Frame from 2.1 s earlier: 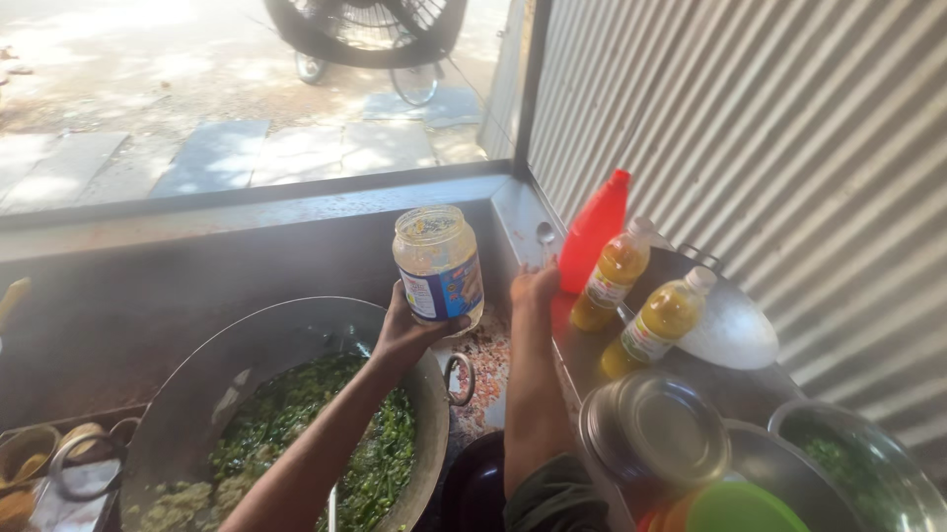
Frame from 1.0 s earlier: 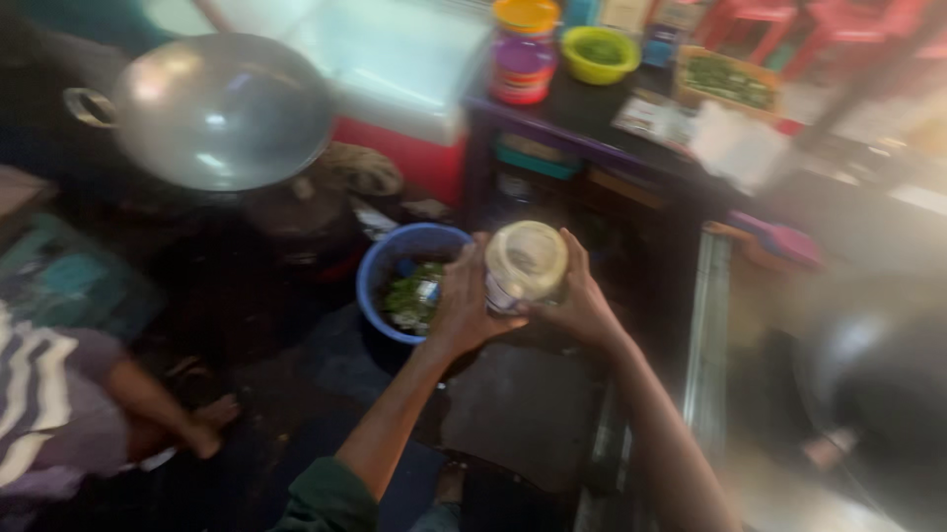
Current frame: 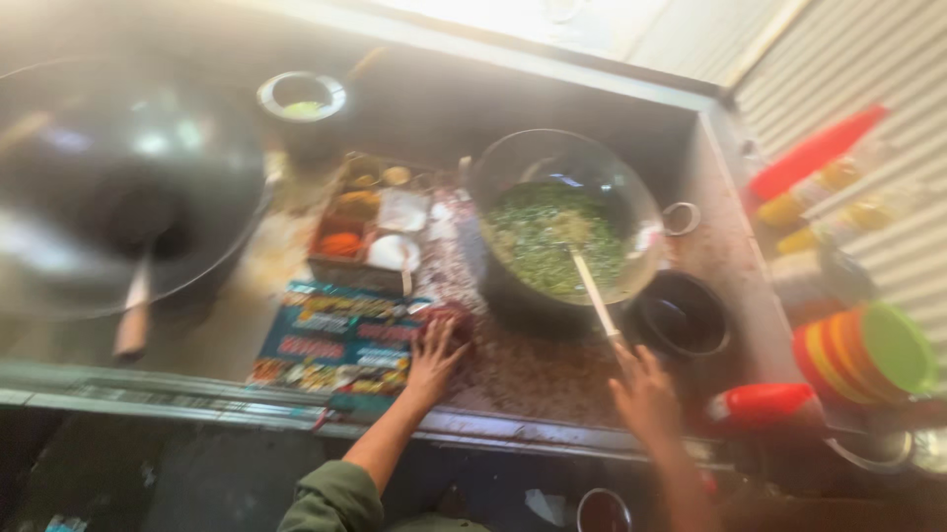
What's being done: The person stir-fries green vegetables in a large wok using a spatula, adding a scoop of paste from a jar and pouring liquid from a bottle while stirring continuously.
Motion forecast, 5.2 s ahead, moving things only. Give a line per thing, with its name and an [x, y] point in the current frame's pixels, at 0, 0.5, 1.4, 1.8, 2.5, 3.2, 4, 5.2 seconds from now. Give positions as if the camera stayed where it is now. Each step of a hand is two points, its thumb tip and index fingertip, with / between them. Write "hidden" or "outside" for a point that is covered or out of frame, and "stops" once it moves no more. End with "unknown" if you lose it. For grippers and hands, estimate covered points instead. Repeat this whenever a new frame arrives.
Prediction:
long metal spatula with wooden handle: [598, 304] [756, 296] [627, 230] [630, 270] [646, 236] [607, 230] [664, 225] [650, 260]
dark red cloth: [445, 328] [418, 236] [466, 189] [466, 192] [451, 192] [455, 197] stops
left hand: [451, 383]/[468, 344] [411, 243]/[396, 221] [477, 187]/[459, 175] [471, 194]/[446, 178] [463, 214]/[454, 166] [455, 210]/[456, 168] stops
right hand: [611, 384]/[619, 343] [816, 363]/[786, 321] [660, 259]/[660, 249] [694, 338]/[677, 297] [679, 268]/[682, 256] [645, 277]/[640, 252] [698, 252]/[710, 242] [676, 305]/[669, 280]

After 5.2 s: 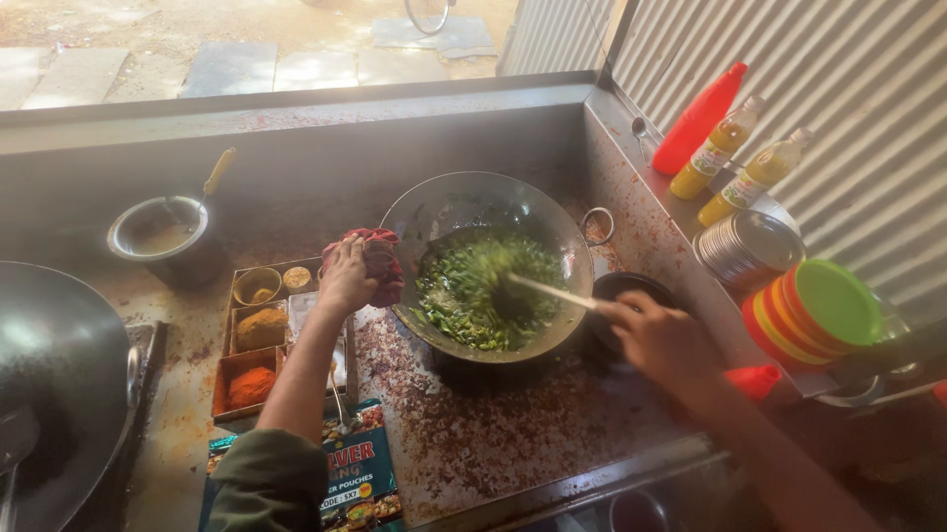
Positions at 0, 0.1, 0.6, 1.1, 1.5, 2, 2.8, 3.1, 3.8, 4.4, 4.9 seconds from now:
long metal spatula with wooden handle: [574, 300] [559, 266] [558, 227] [602, 322] [564, 289] [602, 323] [536, 239] [566, 318] [590, 238] [553, 299] [576, 313]
right hand: [617, 330]/[603, 306] [596, 290]/[590, 269] [594, 234]/[610, 228] [694, 360]/[668, 324] [599, 318]/[582, 297] [665, 359]/[639, 330] [575, 256]/[580, 243] [648, 351]/[618, 327] [637, 250]/[643, 233] [612, 336]/[590, 303] [630, 346]/[605, 324]

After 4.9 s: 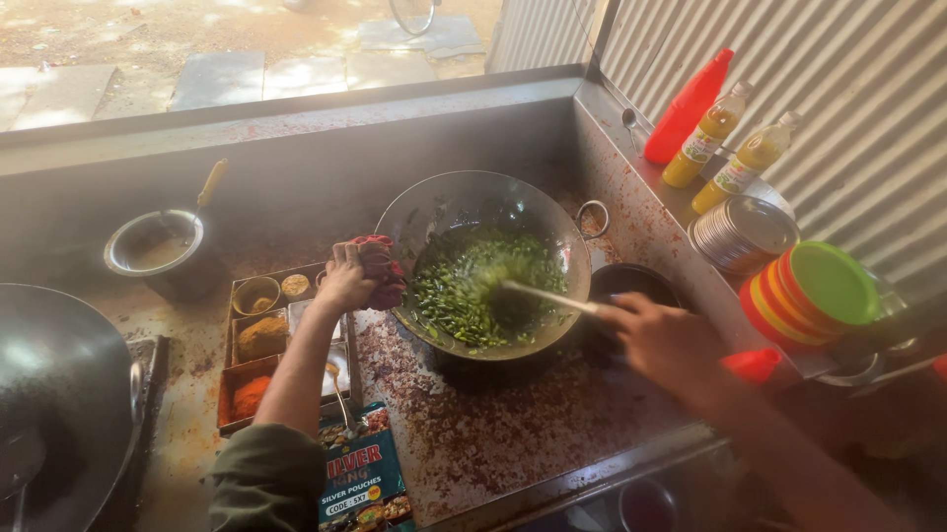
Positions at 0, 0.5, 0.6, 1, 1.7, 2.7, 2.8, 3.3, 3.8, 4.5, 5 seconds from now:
long metal spatula with wooden handle: [571, 303] [608, 226] [571, 218] [546, 288] [556, 242] [642, 334] [643, 345] [568, 325] stops
dark red cloth: [376, 272] [374, 271] [376, 272] [375, 271] [347, 271] [365, 392] [385, 414] [446, 462] [434, 462] stops
left hand: [380, 281]/[352, 243] [380, 282]/[351, 244] [379, 282]/[352, 244] [380, 280]/[348, 241] [357, 268]/[360, 246] [364, 401]/[356, 367] [388, 425]/[374, 391] [449, 473]/[415, 447] outside/[380, 522] [379, 512]/[380, 503] [382, 511]/[386, 504]
right hand: [626, 332]/[601, 311] [661, 220]/[675, 219] [614, 217]/[629, 211] [626, 308]/[609, 279] [593, 261]/[587, 242] [716, 366]/[681, 333] [722, 388]/[693, 355] [481, 531]/[457, 467] [449, 529]/[445, 461] [451, 527]/[443, 458] [455, 524]/[444, 457]

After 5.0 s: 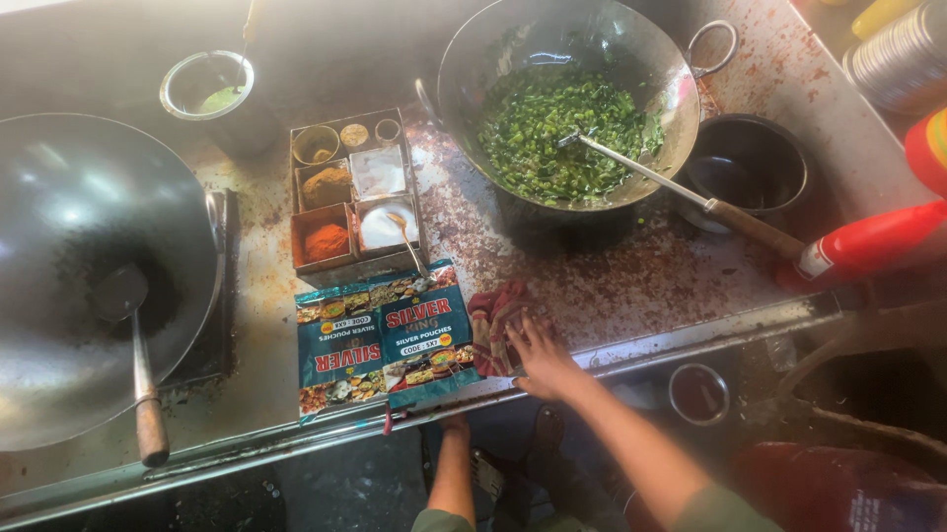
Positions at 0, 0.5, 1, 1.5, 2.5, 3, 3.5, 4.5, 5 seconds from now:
long metal spatula with wooden handle: [669, 183] [669, 183] [669, 183] [682, 171] [702, 55] [701, 132] [687, 111] [609, 95] [804, 130]
dark red cloth: [502, 328] [501, 324] [501, 336] [388, 101] [417, 106] stops
left hand: [449, 368]/[451, 363] [518, 420]/[517, 420] [525, 352]/[500, 299] [418, 121]/[360, 68] [419, 132]/[395, 89] [439, 114]/[404, 86] [456, 106]/[407, 93] [444, 117]/[394, 83] [451, 111]/[405, 92]
right hand: [520, 382]/[511, 323] [520, 365]/[514, 322] [519, 369]/[502, 337] [727, 220]/[709, 180] [753, 50]/[765, 52] [813, 145]/[768, 119] [744, 134]/[722, 115] [691, 105]/[684, 78] [941, 146]/[891, 119]

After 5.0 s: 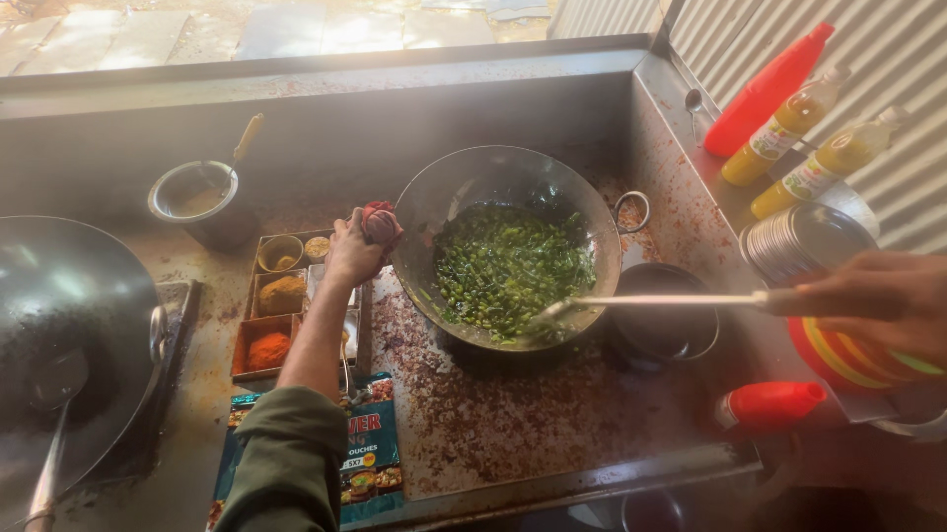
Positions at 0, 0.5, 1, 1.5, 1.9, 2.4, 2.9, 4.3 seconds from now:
long metal spatula with wooden handle: [703, 300] [591, 293] [633, 288] [626, 215] [580, 220] [648, 303] [600, 225] [579, 306]
left hand: [404, 236]/[365, 214] [374, 249]/[356, 209] [378, 249]/[363, 216] [385, 247]/[363, 216] [394, 241]/[365, 213] [401, 232]/[364, 211] stops
right hand: [818, 331]/[773, 302] [692, 313]/[678, 280] [732, 304]/[714, 266] [680, 226]/[687, 216] [616, 232]/[633, 226] [765, 331]/[726, 309] [648, 248]/[637, 226] [625, 364]/[618, 334]

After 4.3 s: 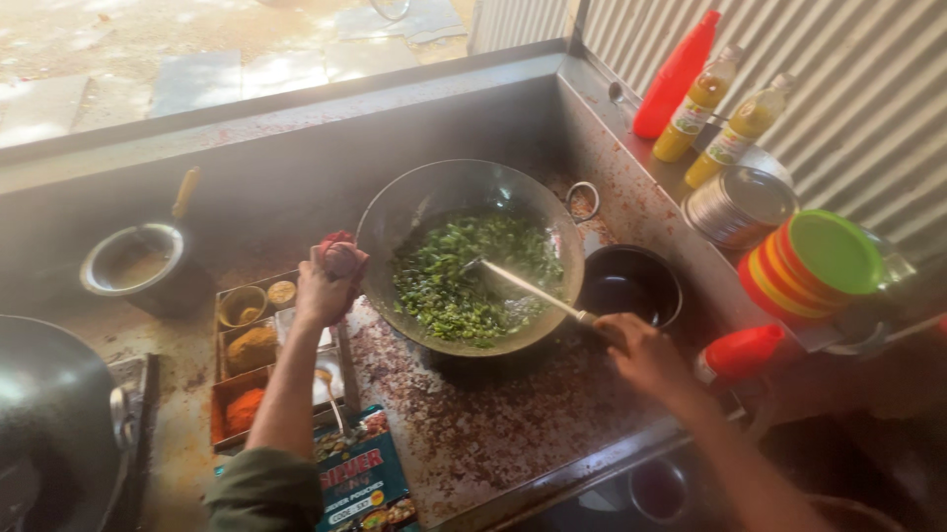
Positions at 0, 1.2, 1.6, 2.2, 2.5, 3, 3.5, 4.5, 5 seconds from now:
long metal spatula with wooden handle: [555, 301] [595, 314] stops
dark red cloth: [340, 260] [490, 409] stops
steel wok of green vegetables: [469, 257] [504, 245] stops
yellow sauce bottle: [737, 134] [720, 142] [583, 284] [471, 324] [468, 310] [410, 282] [390, 267] [400, 255] [440, 242]
small white bottle cap: [783, 83] [760, 99] [654, 185] [620, 234] hidden hidden hidden hidden hidden
left hand: [364, 262]/[328, 241] [629, 267]/[607, 211] [571, 303]/[546, 250] [486, 328]/[468, 285] [488, 313]/[459, 289] [422, 294]/[419, 277] [401, 272]/[399, 262] [400, 264]/[398, 254] [446, 250]/[419, 235]
right hand: [607, 349]/[595, 322] [682, 136]/[707, 120] [540, 222]/[565, 209] [584, 244]/[581, 246] [648, 264]/[640, 272] [659, 309]/[651, 310] [655, 312]/[647, 312] [652, 322]/[645, 321] [658, 328]/[652, 328]

